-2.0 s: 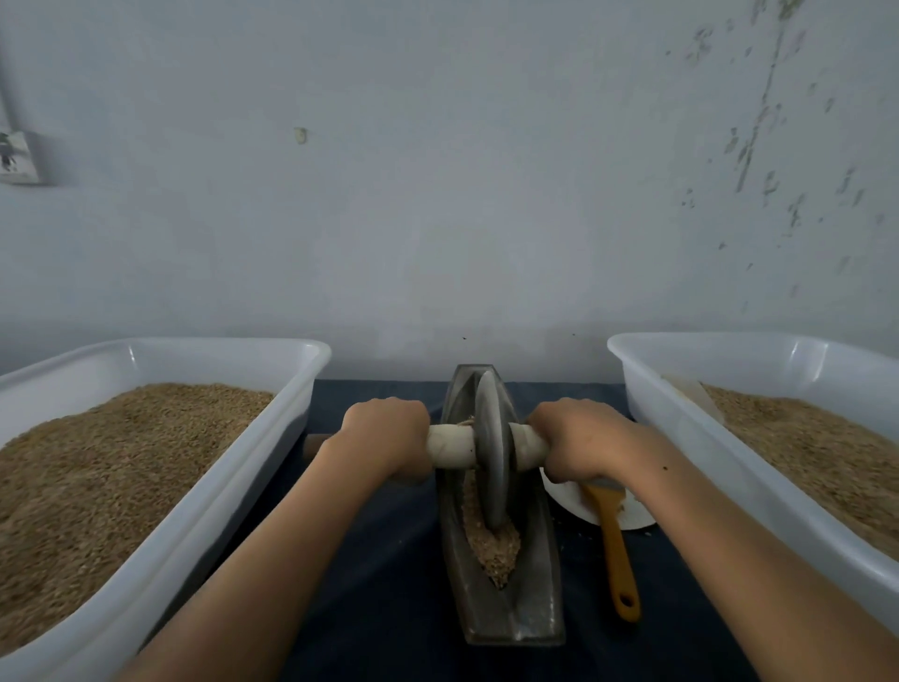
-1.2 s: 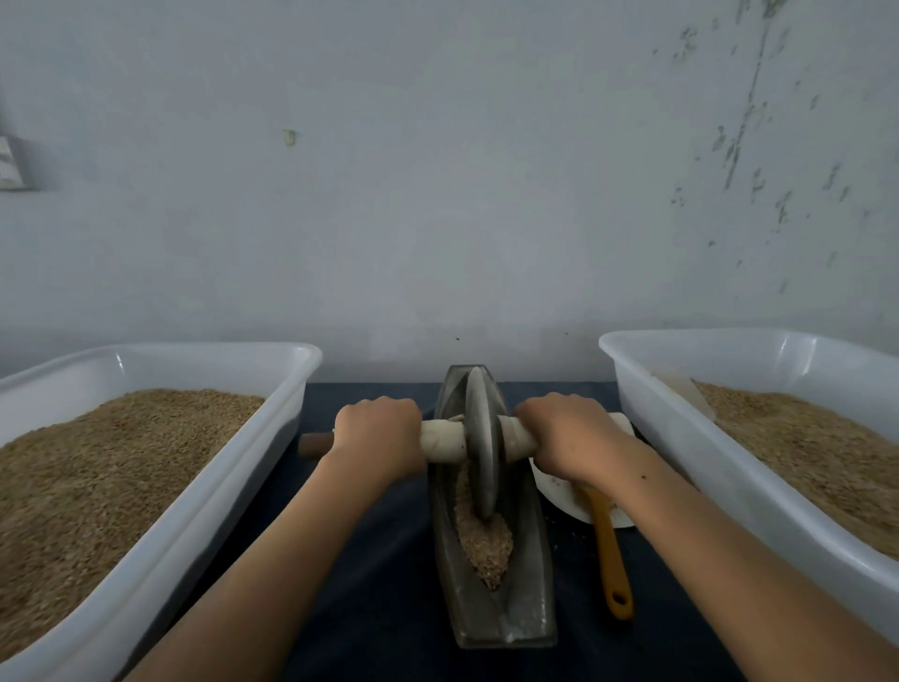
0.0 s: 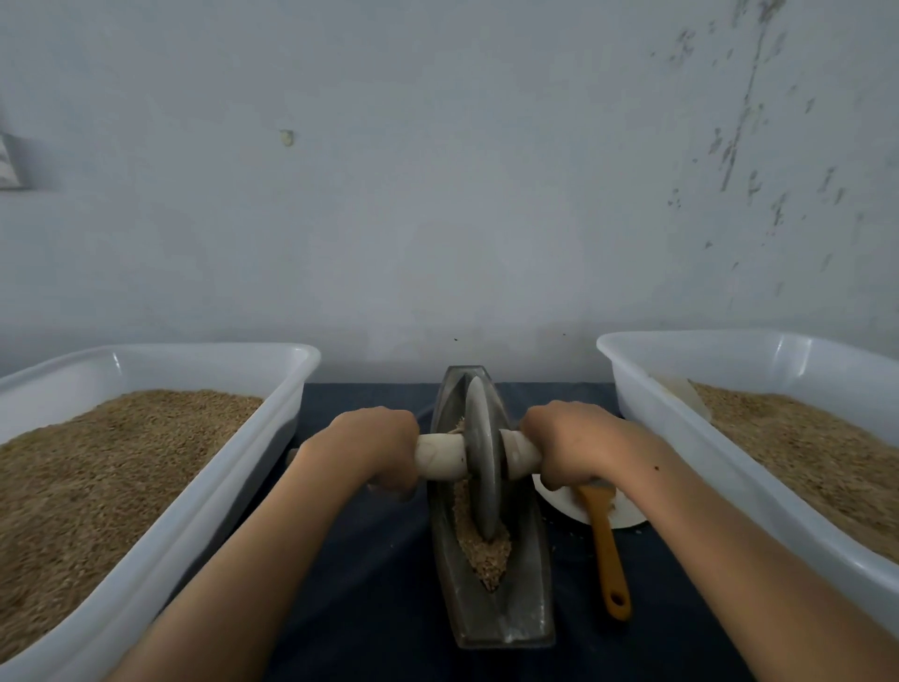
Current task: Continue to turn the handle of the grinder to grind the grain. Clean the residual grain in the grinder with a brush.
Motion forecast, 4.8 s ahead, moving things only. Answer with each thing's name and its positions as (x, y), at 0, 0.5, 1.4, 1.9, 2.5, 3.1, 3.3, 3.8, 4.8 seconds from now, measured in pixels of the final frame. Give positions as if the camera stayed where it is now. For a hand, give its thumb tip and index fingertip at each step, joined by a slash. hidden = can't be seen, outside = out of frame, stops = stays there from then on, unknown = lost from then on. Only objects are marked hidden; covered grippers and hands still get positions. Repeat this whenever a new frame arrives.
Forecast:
metal grinding wheel with white-wrapped handles: (482, 456) (477, 433) (480, 448) (476, 430) (475, 429) (480, 442) (476, 429) (483, 450) (474, 432)
left hand: (404, 488)/(403, 451) (405, 441)/(405, 421) (408, 473)/(405, 438) (413, 431)/(413, 417) (409, 433)/(408, 417) (411, 453)/(407, 428) (416, 427)/(413, 411) (412, 468)/(408, 436) (415, 457)/(406, 440)
right hand: (543, 463)/(534, 452) (530, 433)/(520, 422) (536, 453)/(532, 444) (521, 427)/(515, 419) (523, 420)/(514, 414) (537, 440)/(526, 432) (524, 420)/(515, 414) (543, 460)/(536, 449) (625, 547)/(572, 514)

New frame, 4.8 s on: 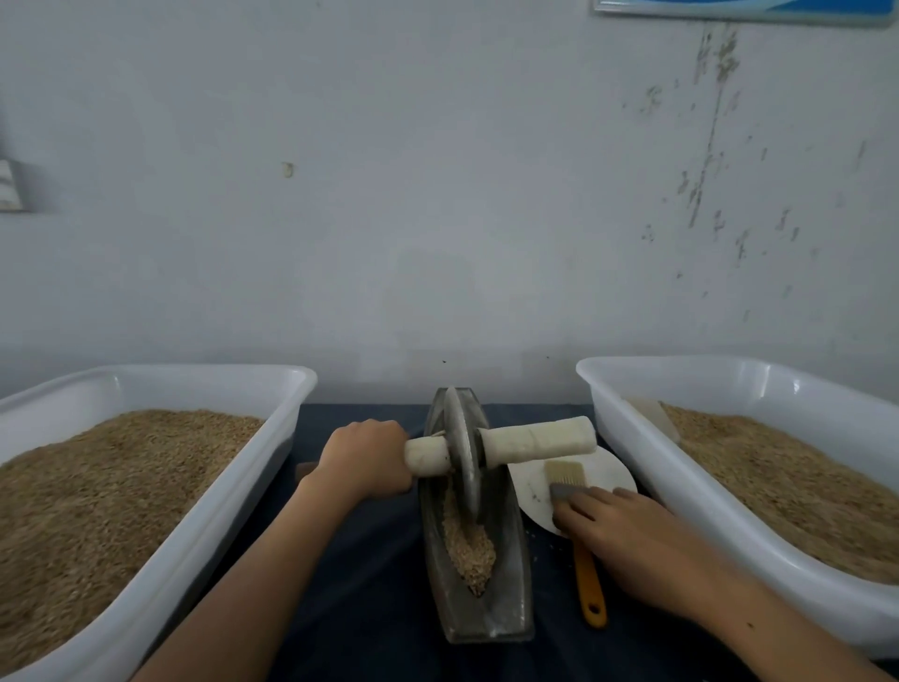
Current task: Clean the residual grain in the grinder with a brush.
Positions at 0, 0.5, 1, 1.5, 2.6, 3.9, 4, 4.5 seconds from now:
metal grinding wheel with white-wrapped handles: (462, 450) (445, 433) (413, 399) (409, 395) (397, 385) (426, 405) stops
orange-handled brush: (580, 541) (571, 440) (485, 404) (491, 408) (492, 446) (489, 453) (500, 444) (541, 428)
left hand: (407, 474)/(398, 457) (412, 478)/(418, 453) (405, 452)/(397, 434) (398, 453)/(393, 426) (391, 447)/(383, 428) (407, 462)/(406, 430) stops
right hand: (602, 558)/(553, 527) (559, 449)/(553, 444) (474, 401)/(469, 404) (481, 394)/(480, 416) (483, 423)/(479, 450) (475, 416)/(485, 451) (495, 398)/(494, 436) (547, 386)/(542, 418)

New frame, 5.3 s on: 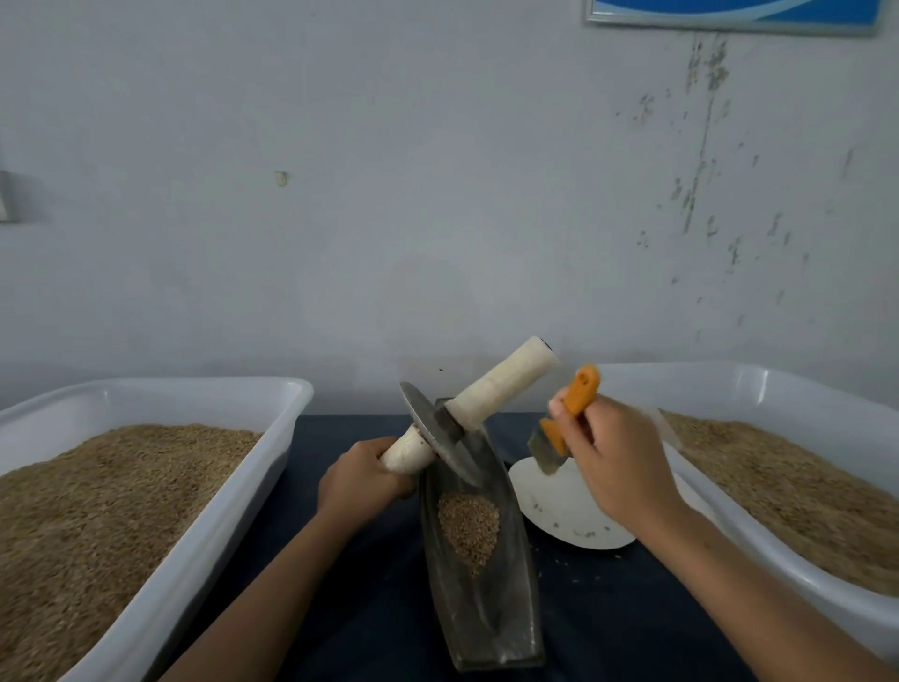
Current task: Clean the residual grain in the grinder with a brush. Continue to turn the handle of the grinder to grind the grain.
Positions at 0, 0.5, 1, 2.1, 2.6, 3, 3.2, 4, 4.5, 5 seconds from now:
metal grinding wheel with white-wrapped handles: (441, 430) (443, 432) (461, 416) (470, 463) (468, 475) (466, 462) (466, 467) (470, 471) (466, 460) (465, 481)
orange-handled brush: (560, 427) (578, 550) stops
left hand: (413, 486)/(417, 452) (415, 483)/(415, 454) (412, 444)/(410, 436) (417, 475)/(419, 454) (405, 500)/(410, 469) (418, 455)/(413, 442) (413, 469)/(415, 452) (411, 482)/(412, 463) (417, 459)/(417, 443) (399, 517)/(402, 497)
right hand: (554, 395)/(573, 442) (587, 516)/(538, 479) (515, 406)/(489, 383) (520, 457)/(506, 444) (527, 476)/(513, 466) (517, 453)/(503, 434) (521, 463)/(506, 445) (521, 467)/(506, 455) (511, 451)/(499, 432) (518, 473)/(506, 463)

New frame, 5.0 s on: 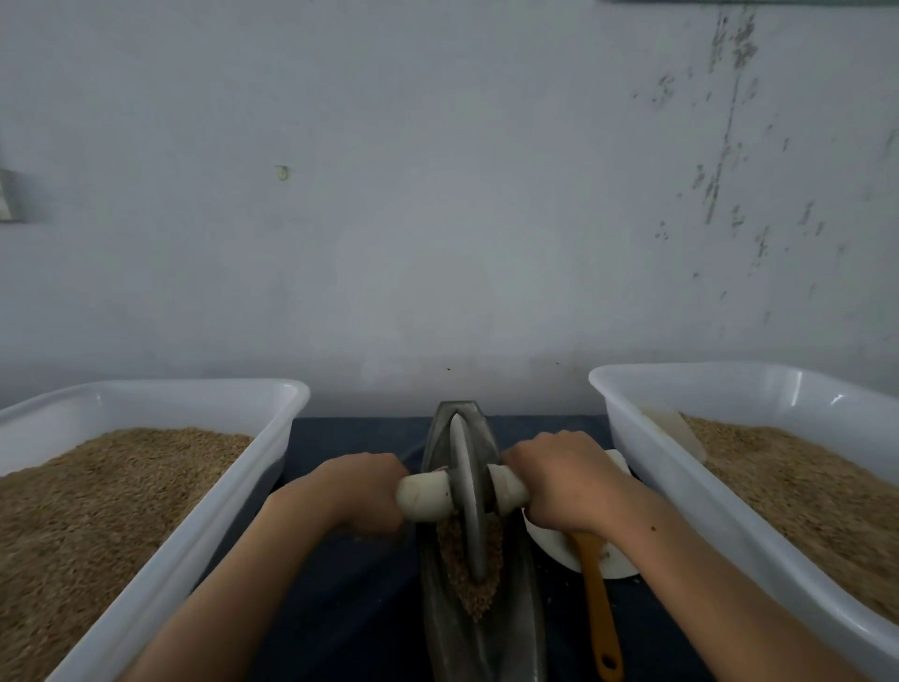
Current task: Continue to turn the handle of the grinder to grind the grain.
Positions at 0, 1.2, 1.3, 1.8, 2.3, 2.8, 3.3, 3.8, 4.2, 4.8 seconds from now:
metal grinding wheel with white-wrapped handles: (468, 494) (469, 491) (468, 497) (468, 481) (468, 471) (469, 489) (468, 482) (470, 472) (472, 487) (473, 488)
left hand: (396, 532)/(401, 509) (398, 513)/(401, 480) (396, 527)/(399, 488) (405, 486)/(409, 464) (409, 472)/(410, 453) (397, 512)/(400, 482) (402, 495)/(404, 469) (408, 471)/(407, 454) (400, 506)/(402, 475) (403, 506)/(409, 473)
right hand: (525, 485)/(512, 474) (527, 488)/(504, 475) (527, 497)/(505, 483) (521, 469)/(504, 453) (511, 458)/(498, 440) (525, 481)/(506, 470) (525, 471)/(505, 457) (514, 458)/(503, 442) (527, 481)/(506, 467) (535, 499)/(514, 481)

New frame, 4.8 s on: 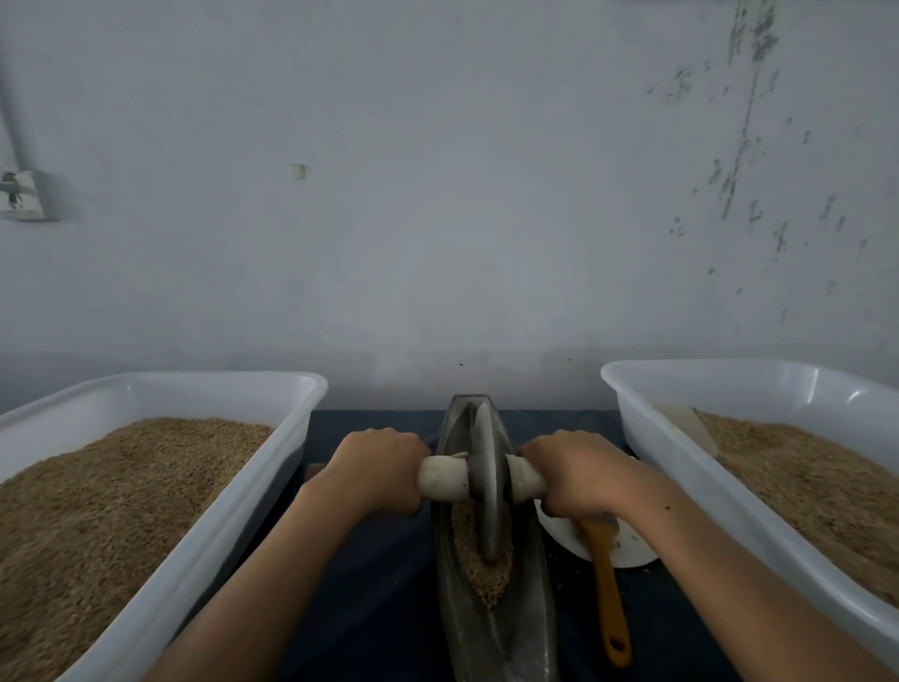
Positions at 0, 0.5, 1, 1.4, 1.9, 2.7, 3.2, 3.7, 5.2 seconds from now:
metal grinding wheel with white-wrapped handles: (486, 478) (481, 461) (481, 465) (483, 473) (482, 458) (482, 459) (482, 474) stops
left hand: (418, 495)/(423, 463) (421, 458)/(424, 441) (414, 469)/(416, 447) (410, 496)/(418, 467) (419, 449)/(421, 431) (419, 451)/(420, 436) (411, 486)/(413, 466) (407, 508)/(409, 469) (411, 506)/(413, 475)
right hand: (546, 489)/(526, 472) (533, 465)/(520, 445) (542, 476)/(528, 455) (550, 485)/(529, 463) (537, 457)/(531, 445) (540, 457)/(530, 444) (543, 478)/(529, 463) stops

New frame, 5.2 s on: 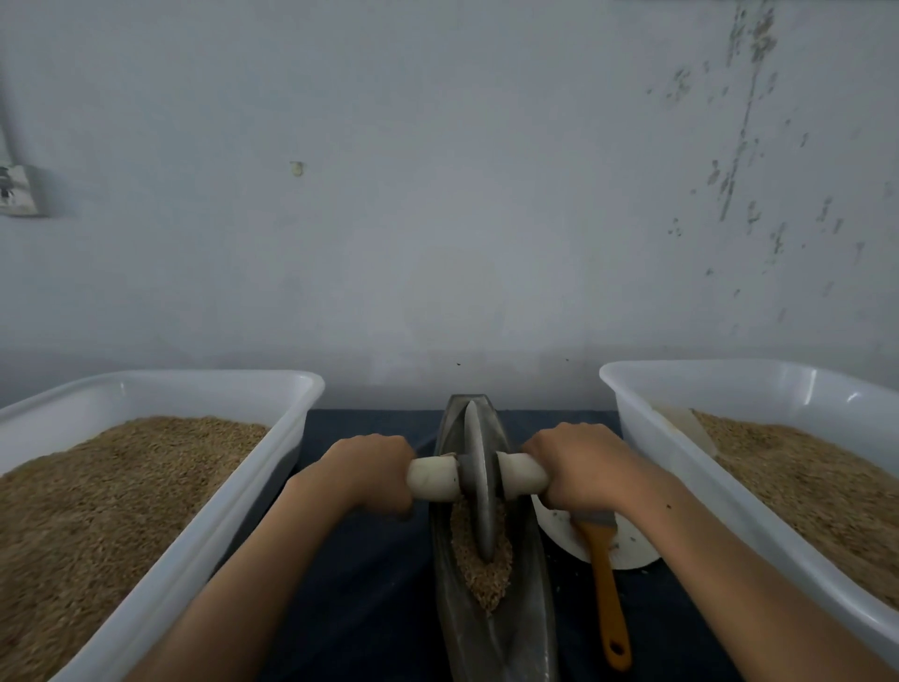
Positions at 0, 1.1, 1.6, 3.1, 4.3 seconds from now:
metal grinding wheel with white-wrapped handles: (479, 477) (480, 457) (485, 480) stops
left hand: (408, 506)/(411, 476) (417, 456)/(418, 438) (411, 503)/(413, 472) (414, 488)/(415, 460) (415, 494)/(413, 467)
right hand: (543, 480)/(526, 469) (528, 450)/(519, 438) (542, 499)/(529, 483) (536, 481)/(524, 470) (540, 480)/(523, 468)

